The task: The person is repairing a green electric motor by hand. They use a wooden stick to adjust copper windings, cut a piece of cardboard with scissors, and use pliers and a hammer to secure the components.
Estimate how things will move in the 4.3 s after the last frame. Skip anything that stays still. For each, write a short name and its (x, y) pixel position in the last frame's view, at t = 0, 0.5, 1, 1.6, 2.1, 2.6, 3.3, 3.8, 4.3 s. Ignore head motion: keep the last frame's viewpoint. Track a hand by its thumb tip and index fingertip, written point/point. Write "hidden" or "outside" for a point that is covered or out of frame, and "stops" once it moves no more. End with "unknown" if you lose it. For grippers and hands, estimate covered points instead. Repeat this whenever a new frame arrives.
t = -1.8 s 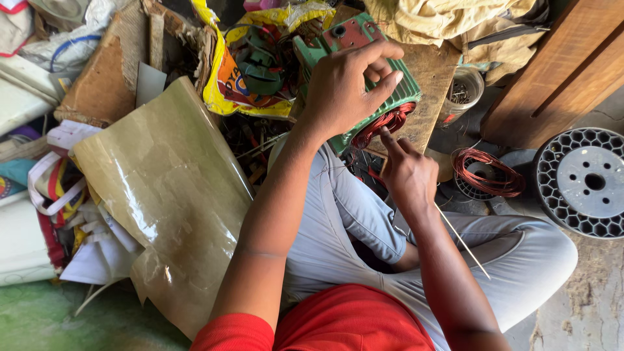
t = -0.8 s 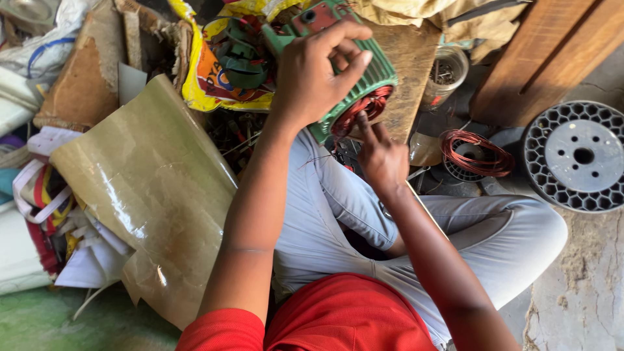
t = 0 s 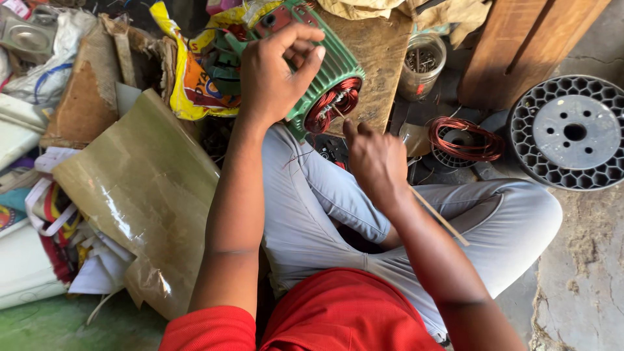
long thin wooden stick: (406, 182) (403, 182) (390, 177) (396, 176) (391, 171) (393, 177) (390, 165) (393, 164) (427, 84)
left hand: (320, 49)/(318, 37) (321, 52)/(319, 40) (321, 52)/(319, 39) (325, 55)/(321, 41) (329, 59)/(325, 48) (325, 58)/(323, 45) (330, 57)/(325, 50) (323, 41)/(318, 38) (385, 38)/(370, 53)
right hand: (361, 141)/(350, 123) (356, 133)/(340, 110) (350, 140)/(335, 107) (344, 127)/(338, 108) (352, 136)/(335, 104) (351, 148)/(345, 114) (359, 133)/(340, 100) (363, 143)/(355, 118) (376, 98)/(372, 86)

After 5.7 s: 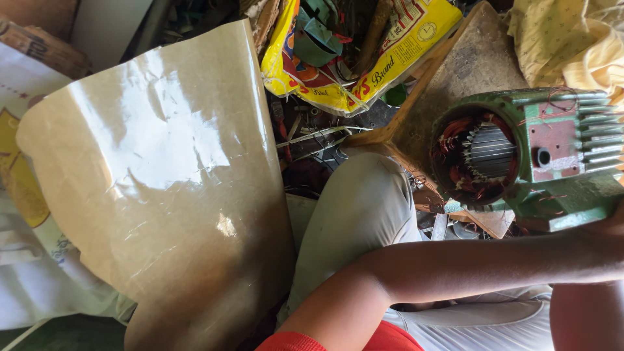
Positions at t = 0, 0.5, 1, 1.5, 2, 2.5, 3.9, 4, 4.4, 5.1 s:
green electric motor: hidden hidden (567, 153) (612, 163) outside outside (583, 163) (596, 165) outside (573, 153)
long thin wooden stick: hidden hidden hidden hidden outside outside outside outside (574, 350) (556, 347)
right hand: (566, 188)/(576, 182) (591, 191)/(598, 187) (570, 212)/(575, 211) (550, 253)/(555, 254) outside/(609, 326) (589, 345)/(605, 317) outside/(542, 340) outside/(554, 328) (543, 286)/(582, 245) (533, 278)/(557, 225)

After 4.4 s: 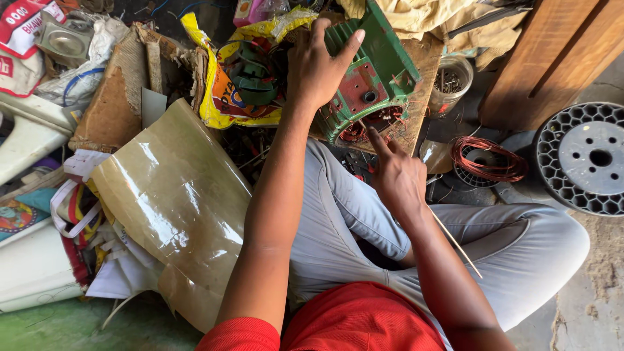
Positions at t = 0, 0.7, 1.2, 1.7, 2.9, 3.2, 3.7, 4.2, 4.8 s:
long thin wooden stick: (419, 197) (413, 201) (408, 202) (404, 195) (409, 201) (407, 200) (405, 200) (406, 199) (424, 204)
left hand: (360, 37)/(328, 21) (309, 20)/(316, 22) (296, 30)/(300, 31) (283, 49)/(303, 50) (285, 57)/(303, 64) (287, 51)/(307, 56) (284, 53)/(307, 60) (287, 54)/(313, 62) (288, 54)/(313, 62)
right hand: (380, 163)/(372, 126) (372, 161)/(358, 123) (370, 166)/(361, 125) (374, 160)/(363, 127) (371, 162)/(361, 123) stops

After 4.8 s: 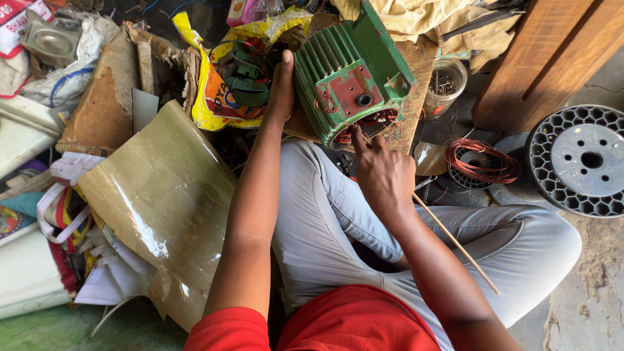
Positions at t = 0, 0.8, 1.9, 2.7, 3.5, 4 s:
green electric motor: (352, 77) (351, 76) (343, 79) (348, 77) (344, 79) (342, 87)
long thin wooden stick: (423, 206) (405, 205) (407, 204) (399, 197) stops
left hand: (283, 54)/(309, 63) (284, 54)/(307, 63) (278, 57)/(301, 62) (281, 54)/(306, 66) (279, 53)/(293, 52) (281, 57)/(304, 61)
right hand: (373, 155)/(357, 125) (366, 159)/(352, 123) (377, 171)/(364, 139) (370, 167)/(360, 134) (364, 159)/(355, 120) (364, 162)/(357, 122)

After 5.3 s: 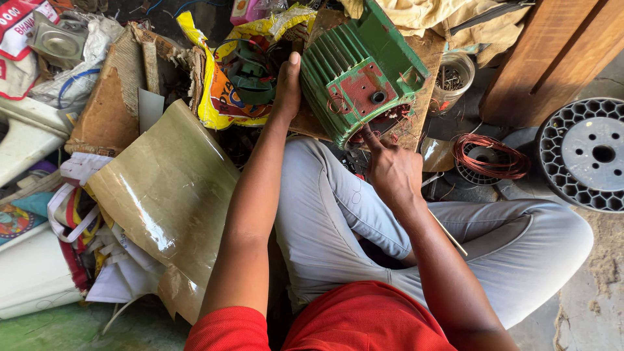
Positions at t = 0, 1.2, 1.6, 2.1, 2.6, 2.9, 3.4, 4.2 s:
green electric motor: (363, 75) (361, 78) (359, 78) (360, 79) (355, 75) (349, 80) (350, 80) (356, 85)
long thin wooden stick: (411, 191) (407, 191) (405, 191) (402, 182) (417, 197) (442, 220) (450, 265) (418, 288)
left hand: (293, 48)/(309, 53) (291, 54)/(309, 63) (292, 54)/(307, 63) (291, 57)/(311, 68) (280, 53)/(304, 57) (310, 63)/(316, 68) (303, 71)/(308, 67) (261, 180)/(264, 174)
right hand: (377, 156)/(364, 120) (372, 156)/(363, 124) (377, 162)/(373, 132) (371, 152)/(365, 124) (395, 179)/(390, 156) (426, 211)/(418, 192) (407, 246)/(395, 225) (430, 178)/(436, 165)

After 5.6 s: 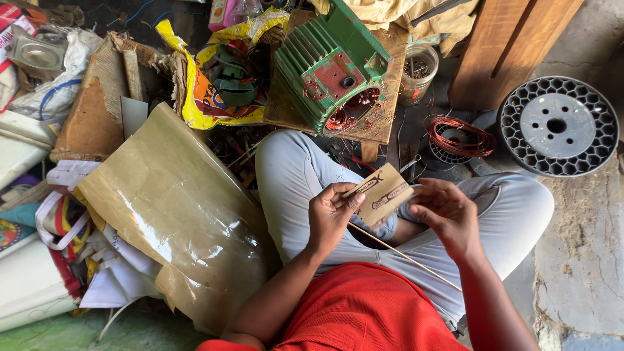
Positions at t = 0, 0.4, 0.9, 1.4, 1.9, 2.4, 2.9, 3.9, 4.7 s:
small printed brown cardboard piece: (380, 194) (393, 200) (381, 221) (391, 224) (392, 227) (393, 226) (379, 202) (309, 146) (328, 128)
left hand: (361, 196)/(358, 188) (361, 201)/(361, 194) (369, 200)/(370, 183) (381, 222)/(382, 203) (379, 223)/(381, 214) (379, 222)/(379, 201) (353, 199)/(350, 197) (300, 182)/(285, 165) (323, 178)/(299, 147)
right hand: (417, 207)/(421, 188) (421, 197)/(423, 190) (407, 213)/(408, 196) (401, 228)/(405, 203) (401, 226)/(403, 208) (405, 225)/(410, 206) (462, 194)/(453, 184) (495, 230)/(504, 226) (558, 258)/(602, 225)

